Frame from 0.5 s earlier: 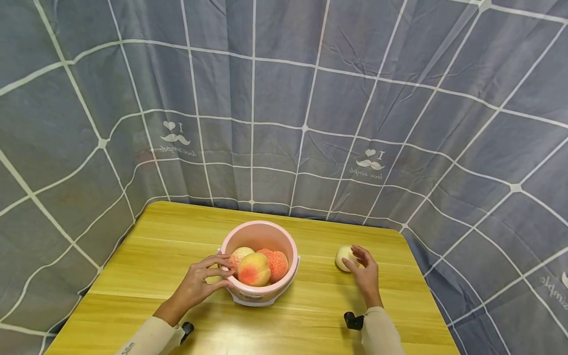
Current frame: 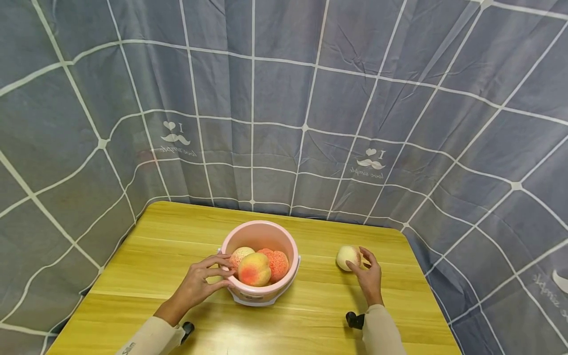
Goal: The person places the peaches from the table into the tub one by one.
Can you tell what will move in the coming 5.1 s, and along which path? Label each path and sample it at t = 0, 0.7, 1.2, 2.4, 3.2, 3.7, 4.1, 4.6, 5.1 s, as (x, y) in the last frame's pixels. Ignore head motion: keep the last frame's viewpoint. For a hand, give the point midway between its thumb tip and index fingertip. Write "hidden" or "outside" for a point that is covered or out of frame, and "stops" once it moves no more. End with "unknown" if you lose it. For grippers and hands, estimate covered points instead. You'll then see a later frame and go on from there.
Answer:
pale yellow peach: (348, 258) (348, 258) (348, 257) (349, 260) (338, 256) (327, 246) (319, 239) (306, 232) (295, 230)
right hand: (351, 255) (347, 256) (347, 254) (347, 258) (335, 254) (325, 245) (318, 237) (305, 231) (293, 228)

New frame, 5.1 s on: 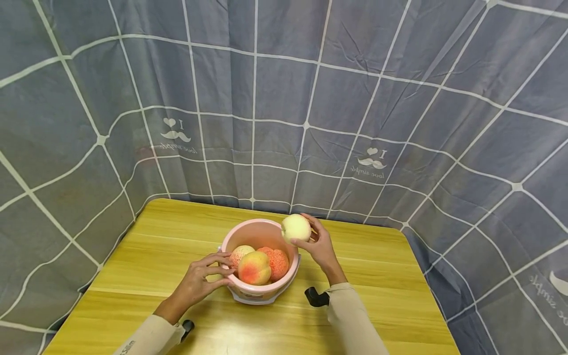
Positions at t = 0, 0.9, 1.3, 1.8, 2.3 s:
pale yellow peach: (296, 229) (272, 230) (259, 236) stops
right hand: (294, 227) (273, 225) (274, 226) (274, 226) (272, 231)

